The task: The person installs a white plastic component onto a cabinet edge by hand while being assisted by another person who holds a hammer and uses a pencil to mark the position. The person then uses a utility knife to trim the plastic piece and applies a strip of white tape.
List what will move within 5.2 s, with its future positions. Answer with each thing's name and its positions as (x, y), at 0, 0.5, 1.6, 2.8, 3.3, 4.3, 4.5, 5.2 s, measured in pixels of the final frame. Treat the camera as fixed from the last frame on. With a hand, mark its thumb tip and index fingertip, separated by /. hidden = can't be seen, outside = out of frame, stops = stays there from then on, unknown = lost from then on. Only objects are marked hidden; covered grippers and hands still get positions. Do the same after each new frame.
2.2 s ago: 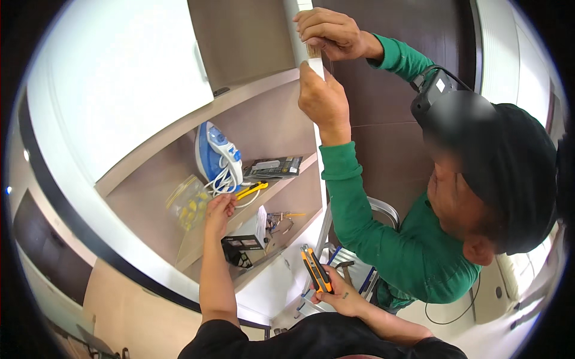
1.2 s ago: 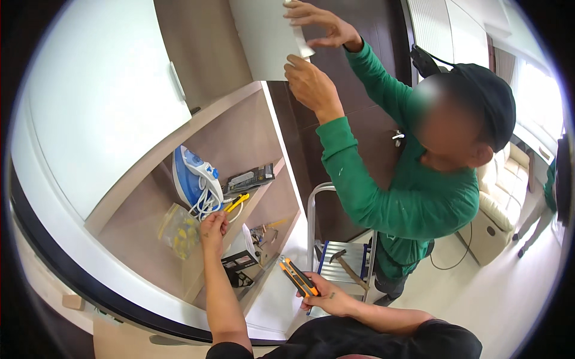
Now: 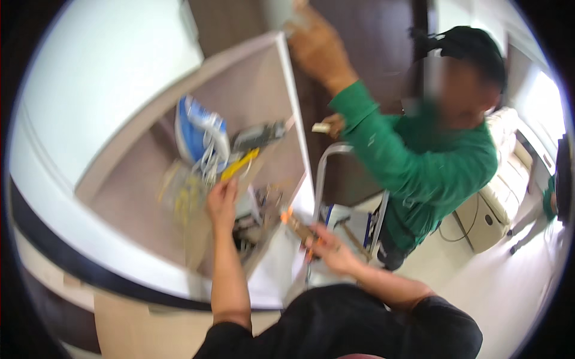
yellow utility knife: (240, 165) (252, 157) stops
orange and black utility knife: (299, 229) (214, 213) hidden (207, 198) stops
silver-white edge pull handle: hidden hidden hidden (315, 13) outside outside outside outside
left hand: (235, 183)/(237, 184) (222, 238)/(217, 234) (229, 172)/(223, 162) (323, 17)/(315, 19) outside outside outside outside
right hand: (308, 240)/(305, 229) (229, 207)/(223, 196) (396, 308)/(401, 311) (324, 28)/(323, 17) (313, 3)/(312, 2) (303, 17)/(301, 8) (312, 15)/(309, 6) (318, 9)/(323, 1)

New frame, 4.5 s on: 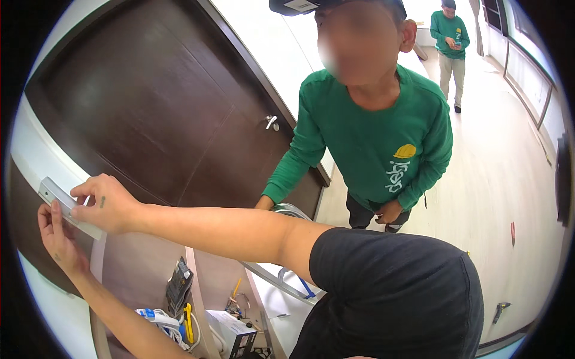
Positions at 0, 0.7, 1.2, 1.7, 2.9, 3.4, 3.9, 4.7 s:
silver-white edge pull handle: (59, 199) (60, 182) (60, 195) (63, 183) (127, 98) (123, 99) (111, 122) (101, 135)
white cabinet door with notched edge: (45, 164) (45, 164) (45, 164) (43, 166) (90, 140) (92, 145) (59, 115) (86, 158)
left hand: (52, 205)/(56, 209) (59, 185)/(58, 195) (57, 200)/(57, 205) (60, 188)/(62, 198) (119, 169)/(118, 177) (286, 261)/(283, 258) (112, 124)/(91, 118) (132, 188)/(102, 189)
right hand: (79, 216)/(75, 196) (75, 208)/(76, 180) (75, 219)/(71, 190) (70, 188)/(72, 178) (131, 122)/(137, 94) (130, 125)/(135, 97) (120, 151)/(116, 114) (148, 191)/(109, 193)

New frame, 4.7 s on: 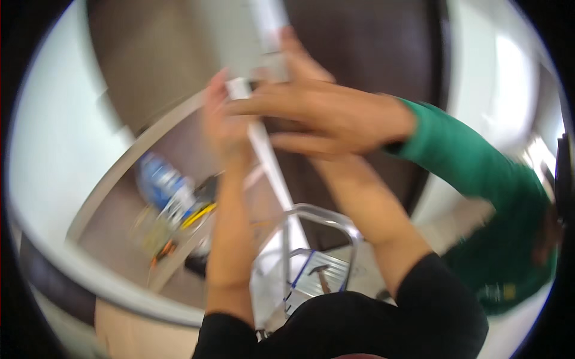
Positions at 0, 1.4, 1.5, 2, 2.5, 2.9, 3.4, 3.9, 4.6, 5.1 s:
silver-white edge pull handle: (270, 31) (286, 6) (286, 6) (286, 6) (286, 6) (286, 6) (286, 6) (286, 6) hidden hidden
white cabinet door with notched edge: (235, 38) (240, 12) (247, 20) stops
white cabinet door with catch plate: (63, 126) (63, 126) (63, 126) (53, 181) (75, 198) hidden hidden hidden hidden hidden
left hand: (262, 99)/(232, 72) (259, 47)/(248, 23) (222, 69)/(212, 45) (111, 118)/(106, 112) (70, 171)/(60, 166) unknown
right hand: (273, 133)/(230, 100) (290, 62)/(308, 37) (291, 66)/(307, 42) (256, 184)/(265, 161) (270, 202)/(268, 192) (266, 200)/(263, 191) (248, 202)/(245, 193) (295, 202)/(294, 195) (297, 203)/(296, 200) (296, 205)/(294, 203)

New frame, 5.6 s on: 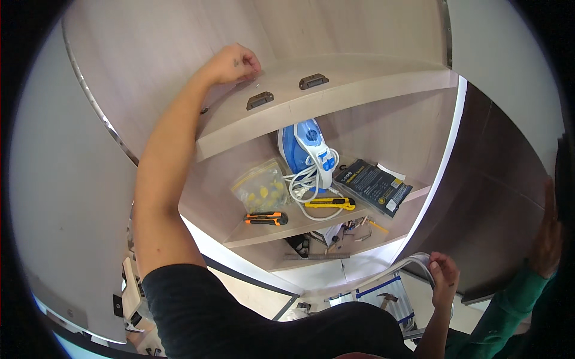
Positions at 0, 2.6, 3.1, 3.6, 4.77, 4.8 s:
left hand: (251, 71)/(254, 70) (285, 210)/(287, 200) (342, 265)/(344, 264) (353, 271)/(356, 270) (364, 220)/(358, 217) (362, 217)/(355, 213)
right hand: (434, 263)/(432, 258) (429, 262)/(430, 252) (431, 261)/(434, 251) (441, 259)/(445, 249) (434, 261)/(439, 253) (431, 260)/(436, 251)

